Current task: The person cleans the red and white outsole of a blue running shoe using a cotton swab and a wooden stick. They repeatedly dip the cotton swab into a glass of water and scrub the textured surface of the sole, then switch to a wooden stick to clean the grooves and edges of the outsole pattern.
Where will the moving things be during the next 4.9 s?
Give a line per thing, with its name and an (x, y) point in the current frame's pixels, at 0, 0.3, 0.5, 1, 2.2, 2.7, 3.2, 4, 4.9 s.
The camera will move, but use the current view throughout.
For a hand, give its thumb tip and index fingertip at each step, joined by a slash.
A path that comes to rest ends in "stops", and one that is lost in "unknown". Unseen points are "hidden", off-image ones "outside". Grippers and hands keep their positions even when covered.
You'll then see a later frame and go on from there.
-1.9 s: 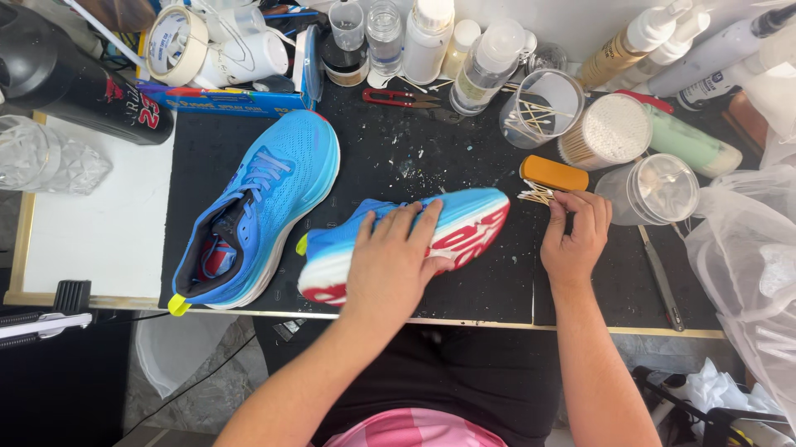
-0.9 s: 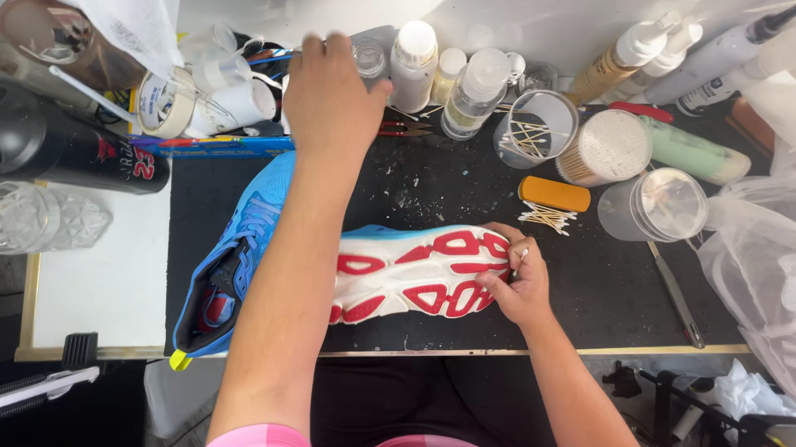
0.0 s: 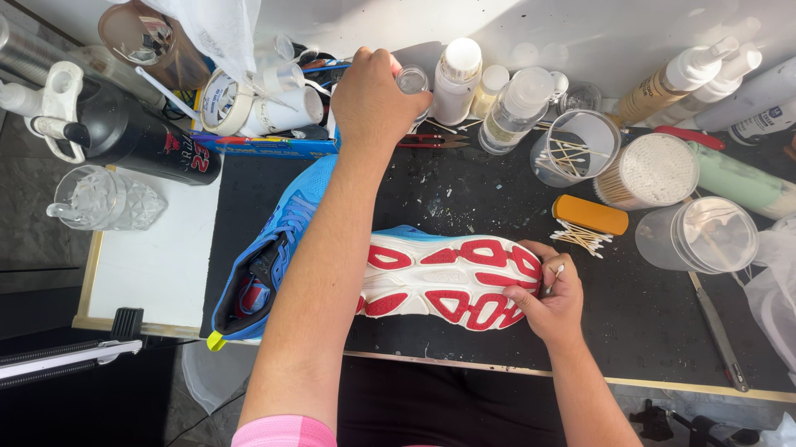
small clear glass of water: (412, 92) (420, 104) (451, 135) (508, 161) stops
wooden cotton swab: (555, 277) (557, 278) (558, 279) (559, 277) (592, 188) (531, 149) (509, 152) (566, 211) (521, 273)
left hand: (426, 99)/(394, 79) (436, 115)/(406, 88) (463, 150)/(437, 117) (512, 179)/(499, 140) (478, 272)/(464, 236) (477, 267)/(456, 235) (477, 267)/(456, 237) (476, 263)/(466, 224) (478, 267)/(466, 230)
right hand: (506, 286)/(549, 278) (508, 288)/(552, 279) (509, 287)/(552, 279) (507, 286)/(552, 278) (588, 200)/(586, 190) (544, 154)/(535, 136) (528, 160)/(513, 145) (570, 218)/(569, 202) (513, 278)/(515, 264)

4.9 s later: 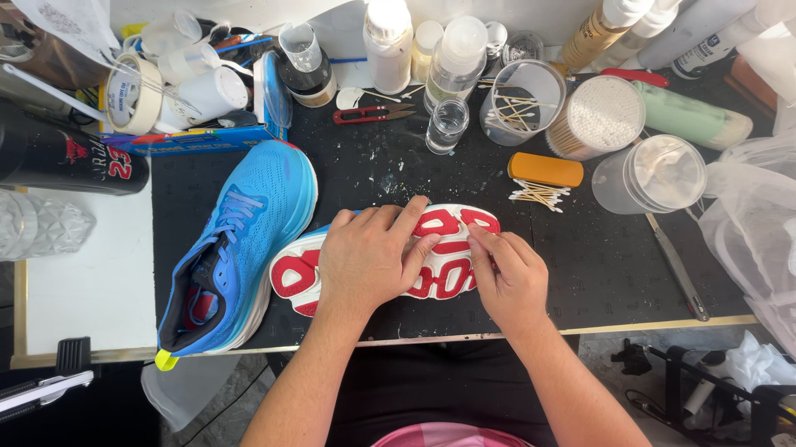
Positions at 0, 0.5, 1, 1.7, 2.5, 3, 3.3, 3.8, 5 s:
wooden cotton swab: (479, 236) (477, 236) (475, 231) (469, 228) (485, 245) (475, 230) (468, 223) (466, 221) (496, 225)
right hand: (473, 242)/(472, 227) (478, 249)/(478, 233) (476, 245)/(475, 229) (468, 238)/(468, 227) (485, 255)/(482, 240) (477, 247)/(473, 230) (472, 242)/(467, 225) (469, 238)/(465, 223) (508, 229)/(503, 221)

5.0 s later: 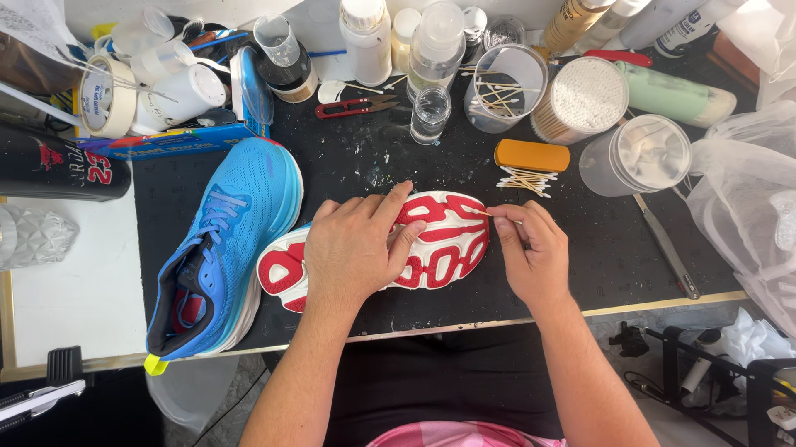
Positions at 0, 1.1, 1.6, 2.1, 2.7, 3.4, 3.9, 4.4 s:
wooden cotton swab: (485, 214) (462, 115) (435, 100) (498, 190) (484, 213) (484, 223) (457, 212) (463, 230)
right hand: (498, 218)/(493, 210) (469, 117)/(471, 116) (440, 99)/(440, 96) (501, 190)/(498, 186) (488, 214)/(487, 210) (480, 222)/(477, 217) (461, 227)/(463, 220) (462, 234)/(463, 229)

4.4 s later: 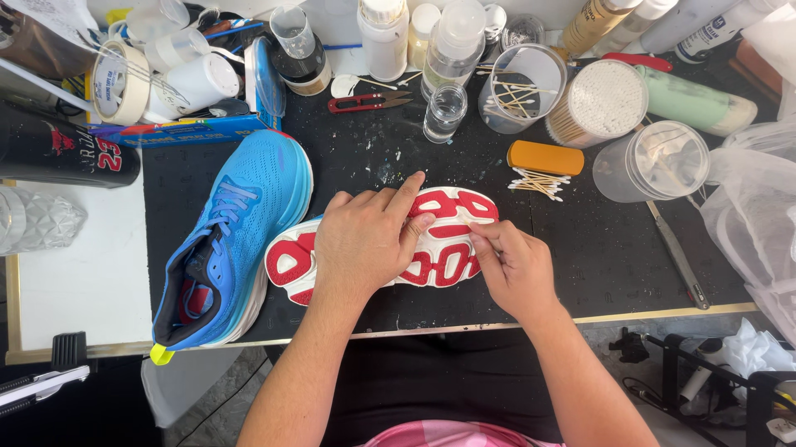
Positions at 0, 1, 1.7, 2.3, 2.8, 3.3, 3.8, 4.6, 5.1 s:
wooden cotton swab: hidden hidden (529, 186) (545, 180) (479, 101) (497, 112) (518, 234) (490, 231) (483, 233)
right hand: (474, 236)/(475, 231) (493, 224)/(495, 217) (530, 191)/(529, 179) (550, 181)/(554, 177) (489, 101)/(499, 96) (507, 115)/(516, 111) (528, 241)/(529, 226) (486, 238)/(485, 230) (485, 241)/(487, 234)

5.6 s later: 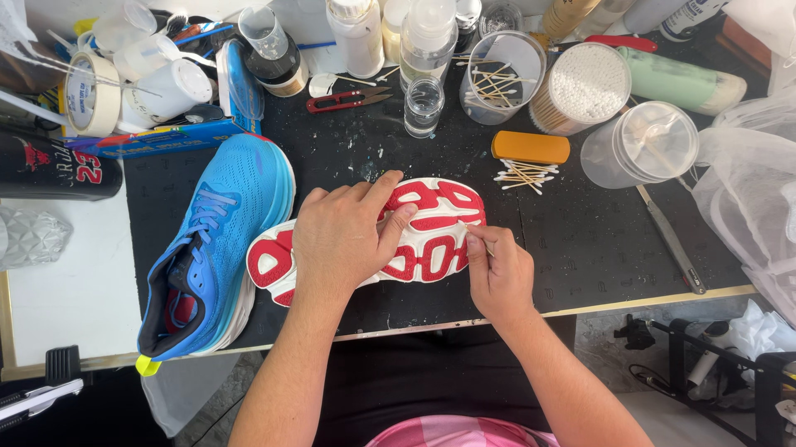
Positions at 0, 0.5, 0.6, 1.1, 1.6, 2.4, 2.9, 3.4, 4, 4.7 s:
wooden cotton swab: (476, 240) (472, 237) (471, 236) (473, 239) (481, 243) (473, 251) (476, 241) (500, 246) (490, 252) (490, 241)
right hand: (469, 237)/(474, 233) (464, 234)/(469, 230) (464, 236)/(470, 230) (467, 240)/(473, 235) (472, 237)/(478, 233) (471, 255)/(473, 244) (470, 242)/(474, 235) (491, 248)/(490, 243) (484, 256)/(485, 247) (481, 247)/(483, 242)

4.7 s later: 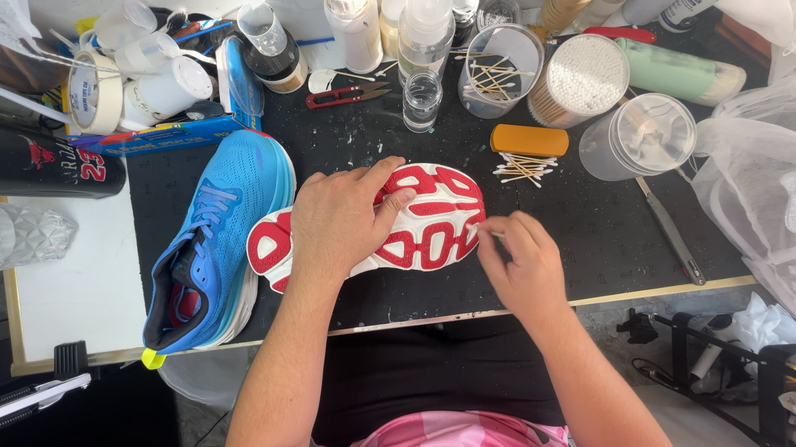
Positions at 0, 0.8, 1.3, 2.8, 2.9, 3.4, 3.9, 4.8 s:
wooden cotton swab: (490, 231) (468, 258) (468, 270) (468, 253) (470, 249) (455, 245) (442, 83) (482, 197)
right hand: (481, 237)/(483, 232) (465, 263)/(467, 255) (459, 269)/(461, 263) (453, 248)/(456, 240) (454, 248)/(457, 241) (458, 245)/(453, 236) (449, 83)/(452, 75) (491, 199)/(496, 192)

